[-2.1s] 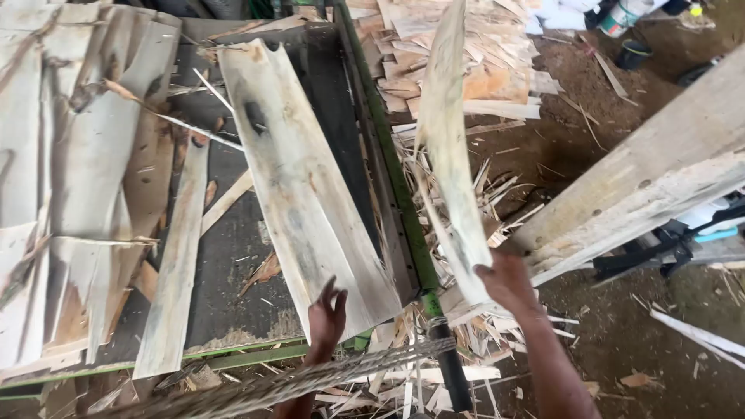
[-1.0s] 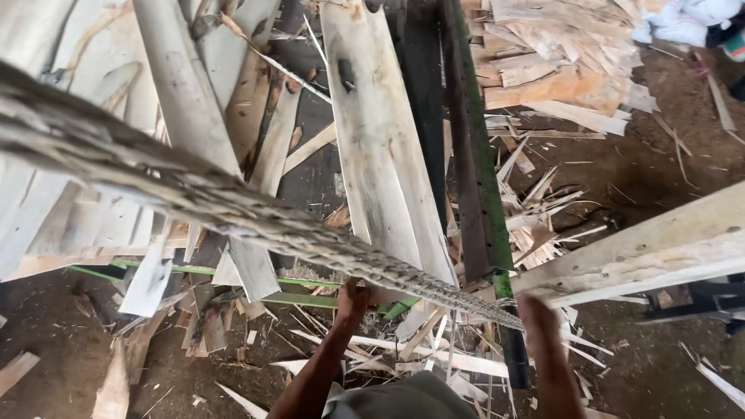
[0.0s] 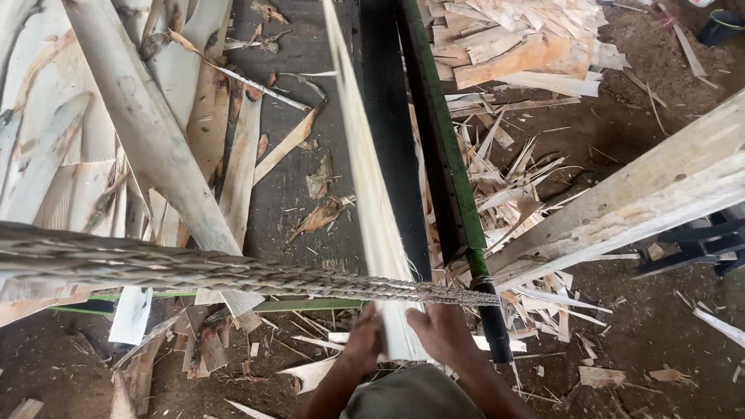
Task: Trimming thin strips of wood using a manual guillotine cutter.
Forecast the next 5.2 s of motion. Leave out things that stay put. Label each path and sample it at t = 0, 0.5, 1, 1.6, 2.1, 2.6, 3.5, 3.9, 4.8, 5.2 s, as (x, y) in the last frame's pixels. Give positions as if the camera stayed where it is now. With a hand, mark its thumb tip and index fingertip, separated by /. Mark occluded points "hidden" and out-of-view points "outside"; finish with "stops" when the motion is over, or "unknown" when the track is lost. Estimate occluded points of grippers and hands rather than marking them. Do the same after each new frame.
wide veneer sheet with dark knot: (370, 192) (370, 188) (376, 187) (393, 195) (396, 193) (400, 182) (400, 189) (402, 186) (403, 171) (405, 172)
green guillotine blade arm with black handle: (448, 157) (448, 157) (447, 158) (450, 157) (440, 158) (437, 158) (437, 163) (438, 168) (439, 171) (439, 179)
left hand: (376, 316)/(371, 302) (346, 262)/(336, 247) (350, 284)/(340, 256) (373, 308)/(359, 277) (391, 293)/(373, 268) (393, 266)/(378, 244) (399, 281)/(384, 260) (404, 279)/(389, 258) (402, 240)/(393, 217) (403, 225)/(390, 203)
right hand: (409, 315)/(419, 315) (361, 346)/(364, 305) (512, 302)/(482, 312) (474, 326)/(478, 295) (461, 328)/(472, 294) (458, 323)/(467, 289) (461, 319)/(467, 292) (458, 323)/(471, 297) (461, 325)/(475, 298) (458, 334)/(476, 309)

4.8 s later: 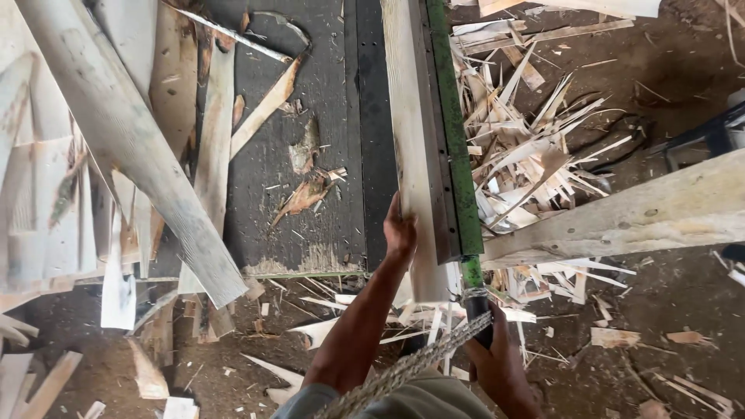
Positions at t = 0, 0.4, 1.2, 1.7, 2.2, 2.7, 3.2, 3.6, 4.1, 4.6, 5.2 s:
wide veneer sheet with dark knot: (412, 134) (415, 133) (415, 136) (421, 140) (428, 193) (432, 196) (425, 214) (427, 220) (429, 234) (413, 211) (413, 211)
narrow pale veneer strip: hidden hidden hidden hidden (404, 129) (390, 168) (388, 176) (382, 185) (358, 164) (341, 130) (328, 148)
green guillotine blade arm with black handle: (454, 145) (454, 150) (457, 149) (453, 161) (457, 156) (464, 175) stops
left hand: (408, 217)/(399, 190) (411, 197)/(397, 171) (420, 200)/(406, 167) (422, 205)/(411, 169) (409, 199)/(388, 182) (393, 219)/(390, 213) (397, 229)/(391, 223) (397, 232)/(392, 225) (384, 225)/(377, 219) (359, 213)/(357, 210) (243, 281)/(250, 274)
right hand: (466, 335)/(486, 299) (463, 334)/(487, 304) (465, 328)/(483, 307) (460, 333)/(472, 311) (462, 327)/(479, 298) (438, 308)/(446, 285) (410, 296)/(407, 291) (412, 309)/(410, 302) (405, 332)/(415, 329) (377, 324)/(378, 329) (344, 300)/(332, 288)

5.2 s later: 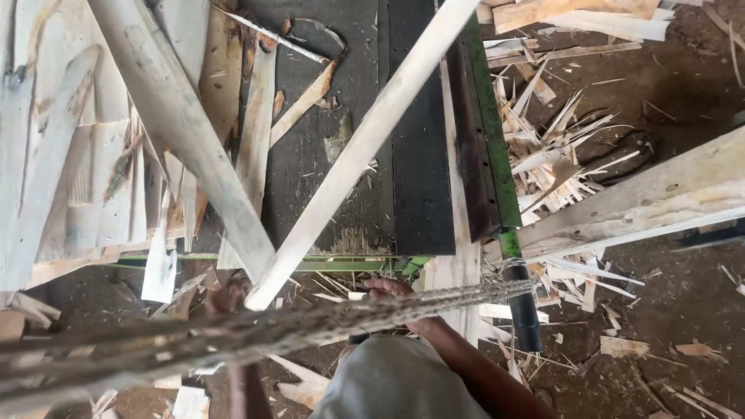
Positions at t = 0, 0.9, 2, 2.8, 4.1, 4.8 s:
narrow pale veneer strip: (363, 151) (297, 257) (256, 177) (260, 179) (348, 102) (281, 152)
green guillotine blade arm with black handle: (491, 134) (491, 134) (493, 139) (472, 156) (488, 118) (488, 118)
left hand: (278, 275)/(282, 271) (263, 308)/(270, 299) (234, 179)/(212, 172) (241, 181)/(228, 172) (370, 166)/(362, 140) (251, 161)/(246, 144)
right hand: (380, 292)/(366, 282) (362, 256)/(361, 247) (523, 294)/(515, 259) (475, 303)/(488, 290) (416, 311)/(416, 293) (384, 216)/(402, 184)

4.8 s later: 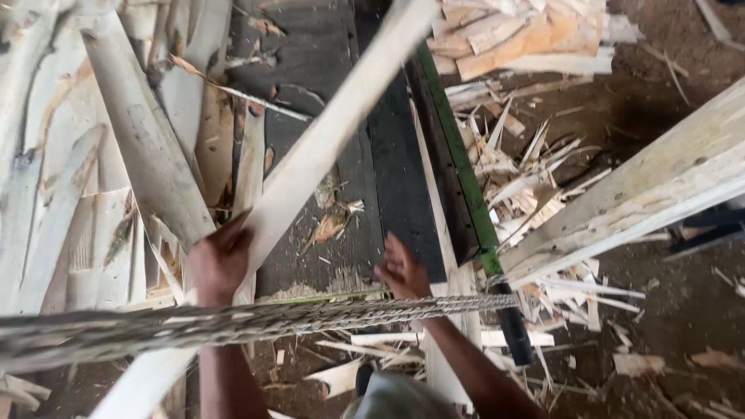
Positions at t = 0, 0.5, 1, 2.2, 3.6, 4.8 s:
narrow pale veneer strip: (274, 215) (247, 291) (206, 292) (264, 238) (254, 246) (231, 289)
green guillotine blade arm with black handle: (460, 163) (460, 163) (460, 163) (460, 163) (453, 193) (456, 184)
left hand: (245, 226)/(241, 211) (153, 337)/(160, 325) (135, 322)/(46, 355) (269, 239)/(262, 228) (337, 240)/(319, 244) (327, 295)/(319, 294)
right hand: (376, 267)/(391, 234) (351, 234)/(361, 191) (336, 254)/(344, 244) (368, 296)/(367, 294) (484, 336)/(488, 301) (438, 317)/(445, 303)

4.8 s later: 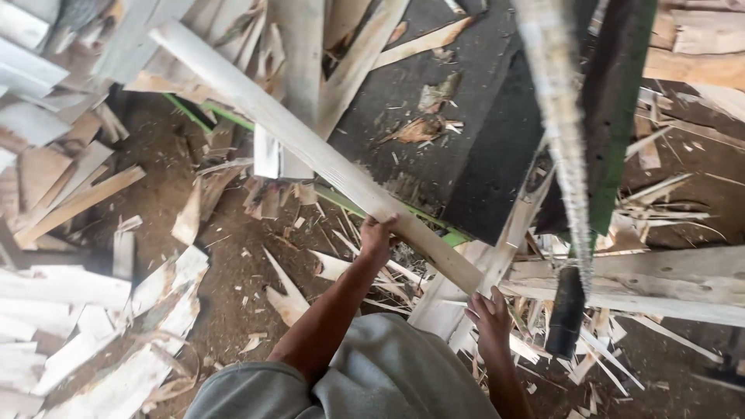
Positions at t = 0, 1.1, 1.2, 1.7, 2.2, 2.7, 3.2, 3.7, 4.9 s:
wide veneer sheet with dark knot: (495, 256) (495, 256) (495, 256) (495, 256) (495, 256) (549, 225) (612, 230) (630, 228) (539, 96)
left hand: (395, 215)/(388, 209) (312, 226)/(323, 247) (358, 237)/(364, 263) (452, 310)/(451, 307) (417, 302)/(420, 302) (397, 292)/(403, 275) (421, 280)/(421, 267) (445, 260)/(445, 261) (442, 220)/(439, 214)
right hand: (479, 297)/(491, 289) (319, 266)/(317, 239) (343, 277)/(340, 273) (423, 311)/(421, 313) (426, 331)/(430, 326) (427, 340)/(444, 342) (474, 333)/(476, 335) (514, 344)/(516, 342) (602, 310)/(608, 294)

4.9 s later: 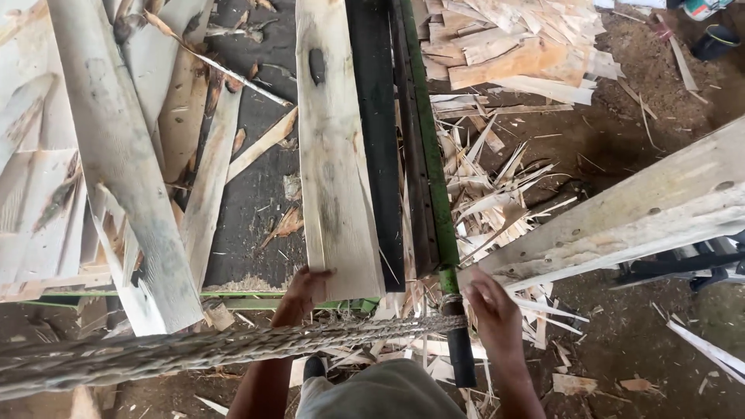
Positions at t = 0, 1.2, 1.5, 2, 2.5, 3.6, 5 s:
wide veneer sheet with dark knot: (335, 145) (332, 181) (345, 171) (350, 186) (353, 186) (349, 197) (354, 188)
green guillotine blade arm with black handle: (433, 169) (433, 169) (433, 169) (433, 169) (433, 169) (426, 170) (417, 174)
left hand: (332, 273)/(331, 268) (331, 324)/(331, 298) (369, 310)/(361, 279) (333, 243)/(332, 227) (339, 244)/(332, 224) (354, 325)/(337, 304) (361, 287)/(348, 267)
right hand: (469, 293)/(473, 274) (368, 317)/(377, 308) (384, 309)/(384, 295) (365, 332)/(367, 309) (391, 342)/(398, 309) (486, 315)/(450, 309) (443, 332)/(452, 312)

